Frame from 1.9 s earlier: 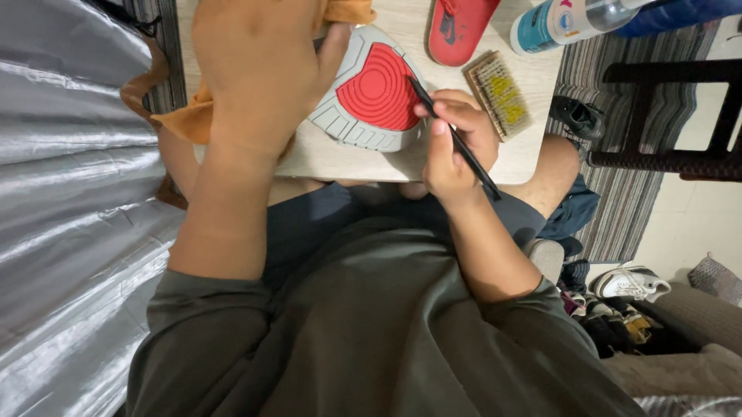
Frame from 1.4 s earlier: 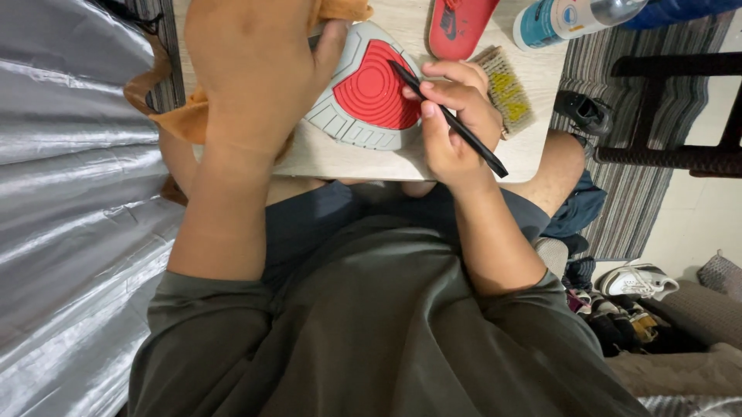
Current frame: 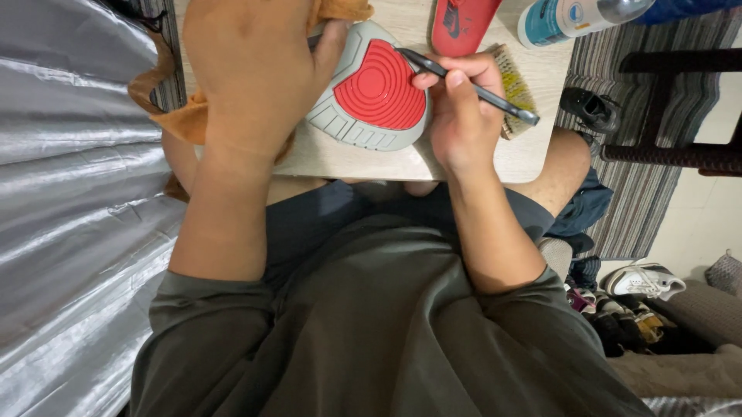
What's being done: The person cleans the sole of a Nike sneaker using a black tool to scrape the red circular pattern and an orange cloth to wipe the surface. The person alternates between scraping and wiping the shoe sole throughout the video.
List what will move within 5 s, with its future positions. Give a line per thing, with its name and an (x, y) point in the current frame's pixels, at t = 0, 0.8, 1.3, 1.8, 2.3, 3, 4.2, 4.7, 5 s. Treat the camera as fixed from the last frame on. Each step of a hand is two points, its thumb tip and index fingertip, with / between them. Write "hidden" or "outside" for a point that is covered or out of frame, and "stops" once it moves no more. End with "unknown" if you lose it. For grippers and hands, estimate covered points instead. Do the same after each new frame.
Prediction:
black scraping tool: (468, 87) (468, 90) (463, 94) (459, 99) (456, 97) (438, 47) (420, 65) (382, 186) (371, 128)
left hand: (337, 21)/(302, 9) (336, 18)/(303, 4) (335, 19)/(300, 11) (336, 19)/(301, 10) (336, 17)/(299, 21) (330, 19)/outside (330, 20)/outside (331, 17)/outside (335, 11)/(301, 4)
right hand: (455, 75)/(446, 70) (445, 76)/(437, 80) (448, 81)/(442, 76) (440, 84)/(435, 82) (436, 87)/(428, 88) (387, 40)/(398, 29) (386, 51)/(382, 33) (360, 195)/(348, 186) (338, 158)/(338, 110)

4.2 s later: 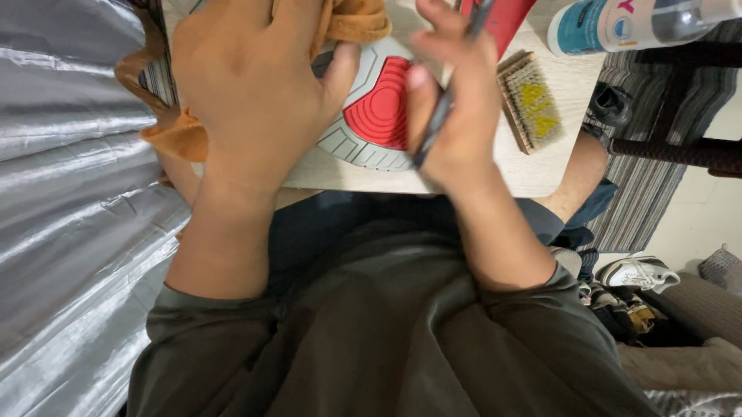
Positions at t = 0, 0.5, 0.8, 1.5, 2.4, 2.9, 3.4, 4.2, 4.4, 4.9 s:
black scraping tool: (446, 93) (395, 215) (384, 149) (430, 168) (397, 130) (487, 251) (439, 249) (515, 302) (542, 322) outside
orange cloth: (183, 130) (183, 145) (187, 146) (188, 166) (189, 166) (184, 169) (398, 340) (482, 385) (495, 393) (584, 378)
Nike sneaker with grey and red sole: (339, 74) (342, 79) (338, 67) (327, 59) (312, 51) (315, 51) (309, 98) stops
left hand: (343, 34)/(311, 6) (345, 31)/(316, 13) (349, 24)/(311, 17) (340, 32)/outside (343, 27)/outside (312, 29)/outside (364, 372)/(419, 285) (440, 287)/(482, 280) (443, 293)/(455, 293) (462, 251)/(479, 232)
right hand: (409, 78)/(403, 52) (371, 225)/(358, 214) (348, 182)/(348, 126) (393, 179)/(410, 138) (356, 152)/(377, 95) (516, 284)/(447, 222) (412, 267)/(413, 218) (475, 290)/(482, 255) (481, 298)/(477, 283) outside/(681, 375)

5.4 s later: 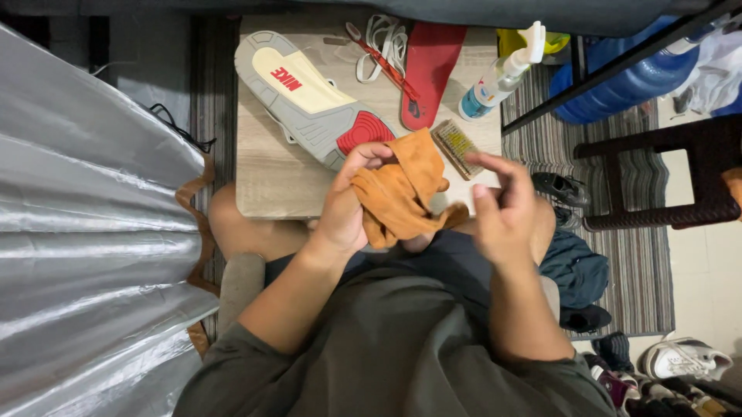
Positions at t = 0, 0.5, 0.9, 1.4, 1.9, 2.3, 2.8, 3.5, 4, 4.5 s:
black scraping tool: (536, 180) (497, 144) (352, 57) (350, 59) (363, 178) (294, 131) (300, 140) (309, 137) (308, 137) (293, 136)
orange cloth: (402, 189) (454, 129) (332, 37) (309, 41) (323, 58) stops
spray bottle with blue label: (496, 81) (496, 81) (496, 81) (496, 81) (496, 81) (498, 84) (430, 176) (387, 189) (385, 185) (497, 73)
left hand: (381, 178)/(388, 152) (350, 174)/(340, 120) (306, 130)/(254, 118) (314, 136)/(252, 117) (346, 160)/(384, 159) (306, 142)/(318, 134) (317, 146)/(309, 128) (319, 144)/(317, 127) (319, 143)/(316, 127) (299, 138)/(295, 121)
right hand: (466, 192)/(467, 160) (443, 146)/(447, 183) (366, 65)/(364, 53) (349, 82)/(353, 50) (388, 186)/(378, 175) (496, 71)/(536, 41) (413, 170)/(408, 130) (357, 152)/(360, 161) (357, 149)/(360, 155) (521, 37)/(543, 12)

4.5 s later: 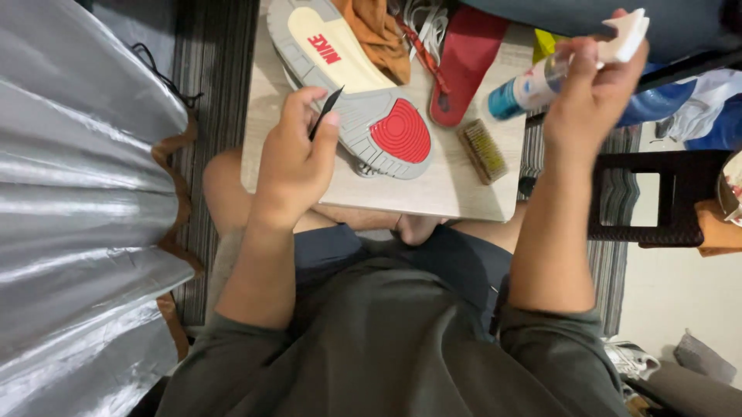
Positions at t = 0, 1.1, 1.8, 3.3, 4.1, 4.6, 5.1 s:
black scraping tool: (323, 115) (411, 170) (431, 176) (492, 215) (505, 198) (498, 192) (498, 196)
spray bottle with blue label: (554, 79) (528, 74) stops
left hand: (333, 119)/(326, 97) (409, 154)/(405, 135) (380, 140)/(395, 141) (438, 212)/(422, 230) (425, 179)/(416, 195) (438, 210)/(431, 203) (444, 216)/(444, 196)
right hand: (585, 42)/(613, 19) (553, 110)/(574, 84) (467, 206)/(460, 185) (470, 212)/(450, 209) (494, 190)/(472, 186) (474, 193)/(463, 189) (474, 196)/(466, 195)

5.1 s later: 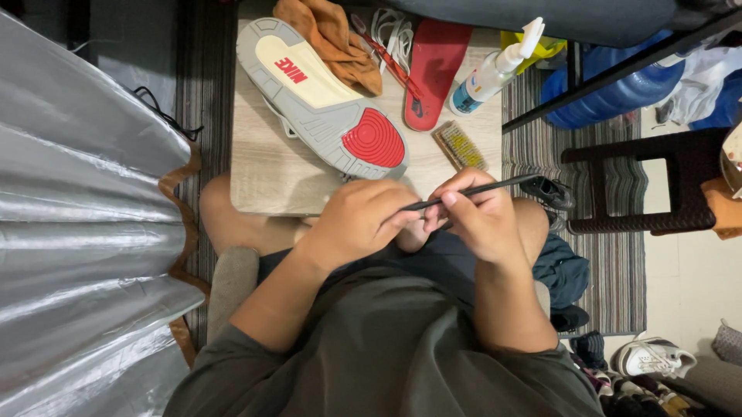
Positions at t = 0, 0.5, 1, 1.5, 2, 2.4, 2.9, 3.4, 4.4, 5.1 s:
black scraping tool: (468, 192) (473, 190) (500, 179) (434, 149) (388, 126) (378, 141) (374, 143) (345, 154) (372, 126) (366, 131)
left hand: (416, 215)/(415, 196) (413, 210)/(413, 206) (391, 193)/(376, 199) (355, 79)/(349, 84) (376, 74)/(352, 78) (376, 73)/(347, 77) (377, 73)/(345, 78) (374, 72)/(349, 78) stops
right hand: (448, 195)/(442, 195) (453, 193)/(445, 193) (473, 179)/(471, 172) (410, 145)/(408, 146) (367, 127)/(367, 130) (357, 138)/(358, 138) (353, 141)/(354, 141) (339, 146)/(345, 145) (349, 129)/(354, 127) (347, 133)/(351, 131)

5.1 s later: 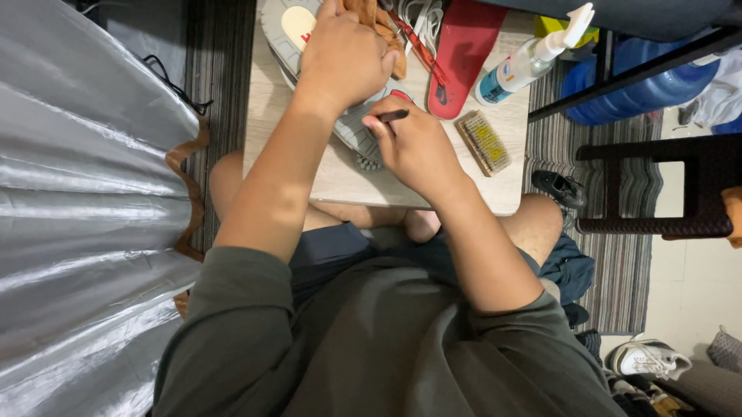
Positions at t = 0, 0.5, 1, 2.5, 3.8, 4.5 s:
black scraping tool: (390, 117) (391, 116) (407, 135) (358, 144) (407, 117) (410, 119)
right hand: (369, 119)/(373, 117) (374, 117)/(376, 119) (382, 132)/(382, 132) (362, 132)/(367, 137) (382, 111)/(383, 119) (386, 113)/(383, 123)

